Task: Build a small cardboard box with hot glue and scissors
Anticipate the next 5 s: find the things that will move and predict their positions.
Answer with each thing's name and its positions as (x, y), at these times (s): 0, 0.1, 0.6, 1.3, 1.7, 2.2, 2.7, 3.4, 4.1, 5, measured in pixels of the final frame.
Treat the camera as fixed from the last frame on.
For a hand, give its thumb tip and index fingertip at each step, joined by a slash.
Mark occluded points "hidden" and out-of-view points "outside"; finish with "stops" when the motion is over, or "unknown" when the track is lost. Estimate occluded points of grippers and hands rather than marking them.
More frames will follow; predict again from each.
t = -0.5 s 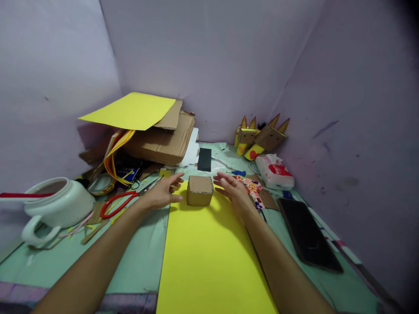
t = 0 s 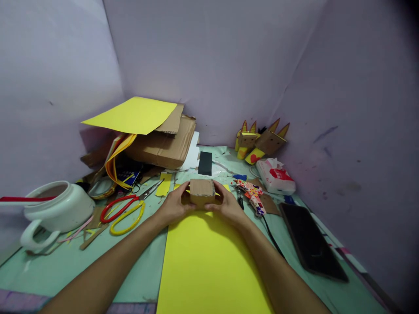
small brown cardboard box: (202, 192) (205, 191) (211, 185) (206, 197) (203, 188) (203, 201) (202, 201) (204, 201) (203, 200) (206, 198)
left hand: (198, 205)/(199, 183) (200, 204)/(198, 181) (199, 198)/(190, 176) (196, 206)/(195, 178) (190, 187)/(188, 175) (197, 202)/(202, 187) (194, 203)/(200, 187) (205, 205)/(207, 206) (201, 202)/(199, 208) (204, 211)/(199, 183)
right hand: (205, 207)/(207, 180) (207, 206)/(209, 180) (214, 193)/(210, 183) (216, 186)/(201, 200) (213, 189)/(213, 178) (203, 207)/(205, 187) (201, 208)/(204, 185) (204, 206)/(203, 203) (206, 206)/(208, 205) (209, 205)/(211, 184)

